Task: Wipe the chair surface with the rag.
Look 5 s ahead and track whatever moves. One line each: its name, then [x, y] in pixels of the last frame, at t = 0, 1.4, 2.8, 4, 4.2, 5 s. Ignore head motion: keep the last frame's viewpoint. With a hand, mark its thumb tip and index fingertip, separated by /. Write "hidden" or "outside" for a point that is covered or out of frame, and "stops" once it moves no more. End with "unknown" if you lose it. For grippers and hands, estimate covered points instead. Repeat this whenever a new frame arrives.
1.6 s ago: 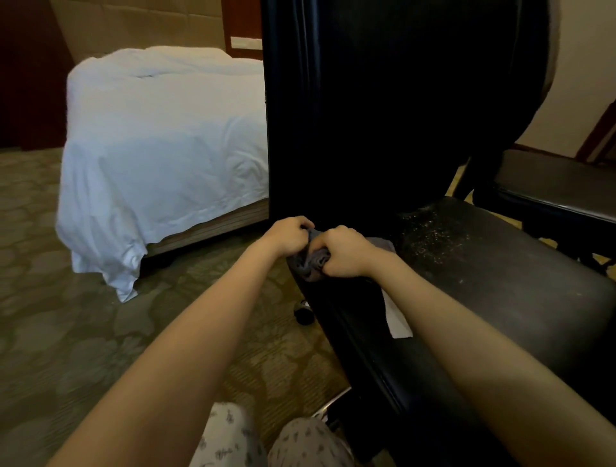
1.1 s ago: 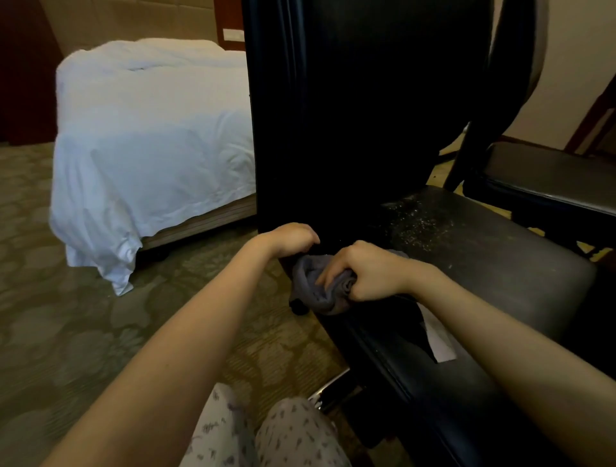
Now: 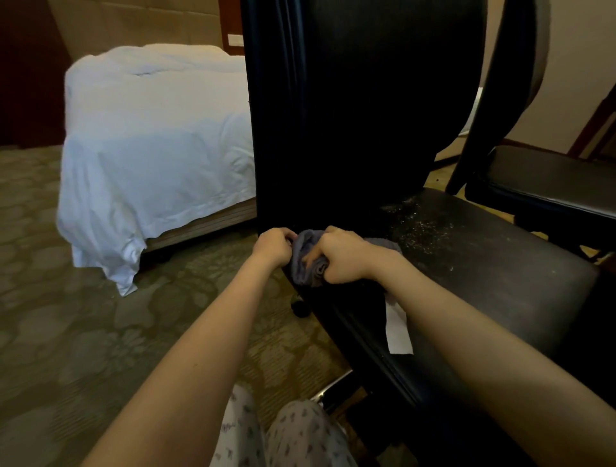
gray rag with white tag: [322, 257] [395, 283] [434, 323] [424, 408] [460, 417] [558, 372]
left hand: [288, 244]/[297, 240] [348, 246]/[349, 249] [378, 281]/[387, 280] [358, 282]/[374, 286] [364, 276]/[370, 282] [465, 363]/[448, 346]
right hand: [322, 267]/[309, 268] [384, 293]/[360, 285] [404, 345]/[383, 317] [372, 429]/[361, 416] [422, 435]/[398, 405] [557, 388]/[520, 354]

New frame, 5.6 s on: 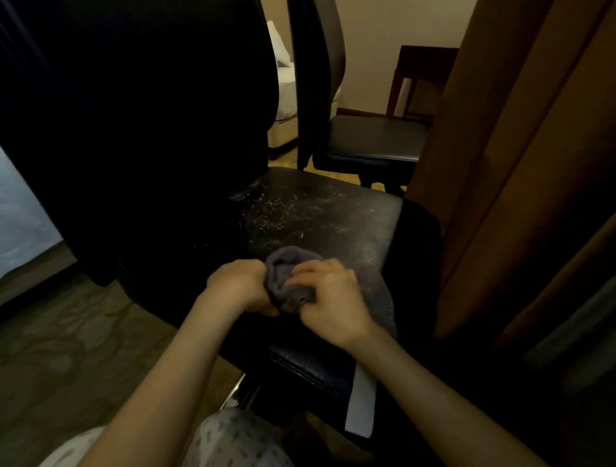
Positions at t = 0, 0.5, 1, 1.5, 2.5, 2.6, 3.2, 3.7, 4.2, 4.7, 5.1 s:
gray rag with white tag: [322, 284] [360, 235] [334, 225] [249, 235] [245, 202] [195, 218] [250, 194] [237, 204] [222, 244] [281, 203] [251, 221]
left hand: [281, 309]/[264, 289] [275, 311]/[259, 296] [274, 312]/[257, 299] [216, 283]/[190, 271] [215, 284]/[194, 273] [215, 285]/[195, 277] [211, 283]/[193, 272] [211, 282]/[189, 272] [200, 279]/[185, 270] [203, 278]/[187, 269] [223, 249]/[194, 226]
right hand: [297, 302]/[284, 290] [335, 226]/[327, 215] [311, 217]/[311, 205] [236, 240]/[224, 228] [229, 202]/[217, 191] [174, 221]/[159, 208] [222, 191]/[219, 182] [219, 198]/[212, 190] [201, 259]/[185, 234] [272, 200]/[259, 188] [239, 223]/[225, 211]

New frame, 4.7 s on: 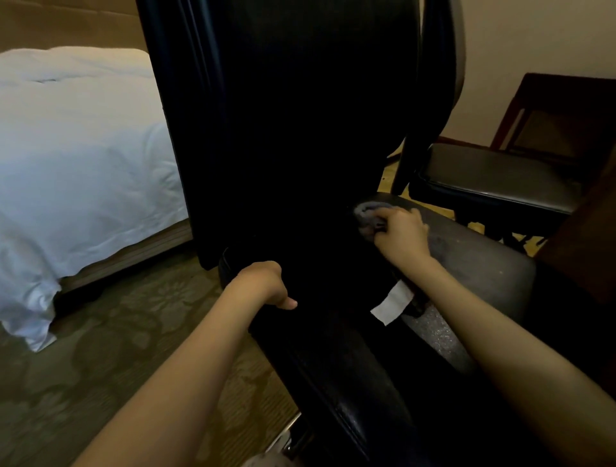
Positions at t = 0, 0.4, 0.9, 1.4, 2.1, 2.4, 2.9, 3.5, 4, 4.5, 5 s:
gray rag with white tag: [387, 236] [351, 250] [384, 225] [361, 207] [389, 200] [408, 197] [407, 189] [517, 216] [485, 242] [535, 246] [517, 270]
left hand: [293, 302]/[277, 287] [316, 273]/[290, 242] [325, 253]/[312, 228] [333, 258]/[325, 229] [367, 224]/[346, 208] [370, 227]/[365, 205] [366, 229]/[356, 214] [364, 226]/[356, 211] [366, 227]/[358, 217] [374, 224]/[376, 211] [373, 237]/[369, 226]
right hand: [378, 230]/[365, 215] [339, 250]/[326, 233] [362, 219]/[356, 206] [341, 203]/[347, 194] [378, 199]/[364, 193] [393, 194]/[390, 186] [397, 191]/[386, 182] [513, 206]/[505, 192] [473, 236]/[466, 222] [525, 235]/[517, 216] [507, 269]/[496, 251]

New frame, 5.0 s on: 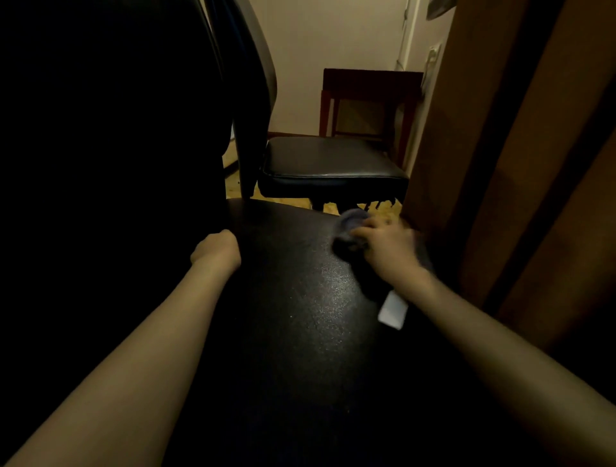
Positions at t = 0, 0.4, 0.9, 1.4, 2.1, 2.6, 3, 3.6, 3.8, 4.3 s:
gray rag with white tag: [371, 241] [411, 237] [324, 255] [317, 260] [330, 343] outside outside outside [454, 422] [540, 461]
left hand: [229, 255]/[221, 244] [233, 257]/[224, 236] [255, 271]/[248, 257] [243, 290]/[242, 268] [243, 285]/[235, 271] [334, 312]/[338, 307] [379, 346]/[363, 321] [386, 353]/[385, 345] [395, 334]/[388, 329] [385, 336]/[390, 340]
right hand: [363, 243]/[349, 229] [408, 234]/[391, 219] [295, 263]/[268, 255] [272, 270]/[276, 242] [342, 360]/[309, 346] outside outside/[380, 434] outside/[510, 442] [437, 442]/[418, 381] outside/[526, 425]

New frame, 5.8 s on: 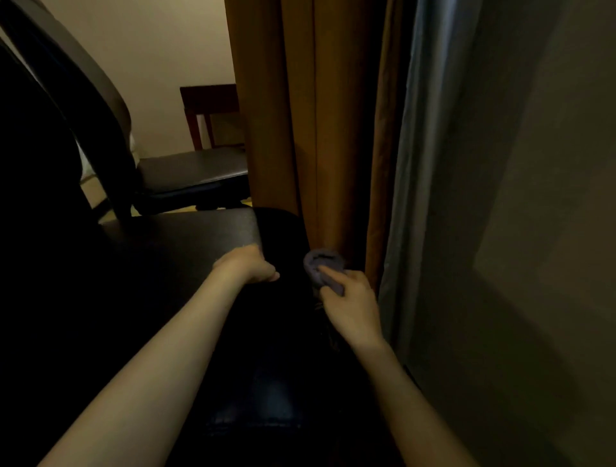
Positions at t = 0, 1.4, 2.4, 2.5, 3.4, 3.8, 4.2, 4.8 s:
gray rag with white tag: [327, 272] [330, 248] [327, 312] [341, 318] [345, 269] [284, 234] [321, 240] [189, 210]
left hand: [276, 276]/[260, 260] [272, 275]/[260, 265] [262, 274]/[255, 273] [267, 274]/[260, 276] [268, 267]/[256, 251] [269, 265]/[256, 257] [268, 265]/[257, 251] [161, 267]/[157, 268]
right hand: [324, 283]/[319, 263] [327, 249]/[324, 242] [336, 320]/[316, 324] [351, 318]/[333, 324] [344, 275]/[342, 262] [281, 238]/[282, 231] [320, 245]/[322, 240] [184, 219]/[177, 209]

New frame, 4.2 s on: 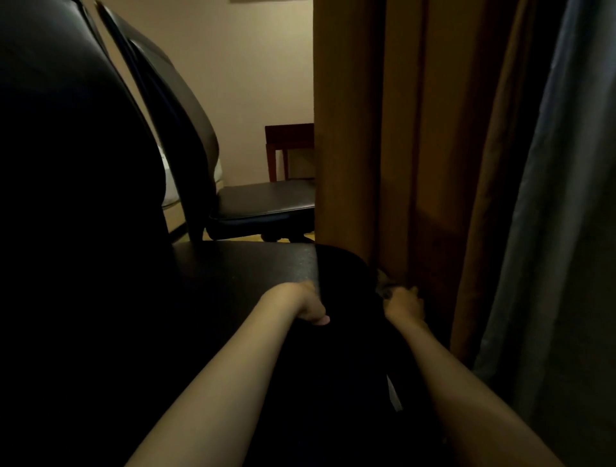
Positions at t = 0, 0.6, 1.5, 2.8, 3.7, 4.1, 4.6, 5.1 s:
gray rag with white tag: [387, 289] [247, 241] [279, 249] [29, 451] hidden hidden hidden outside
left hand: [323, 314]/[312, 293] [209, 299]/[207, 299] [174, 332]/[177, 331] outside unknown
right hand: [386, 295]/[389, 288] [240, 251]/[236, 238] [273, 254]/[268, 253] outside unknown

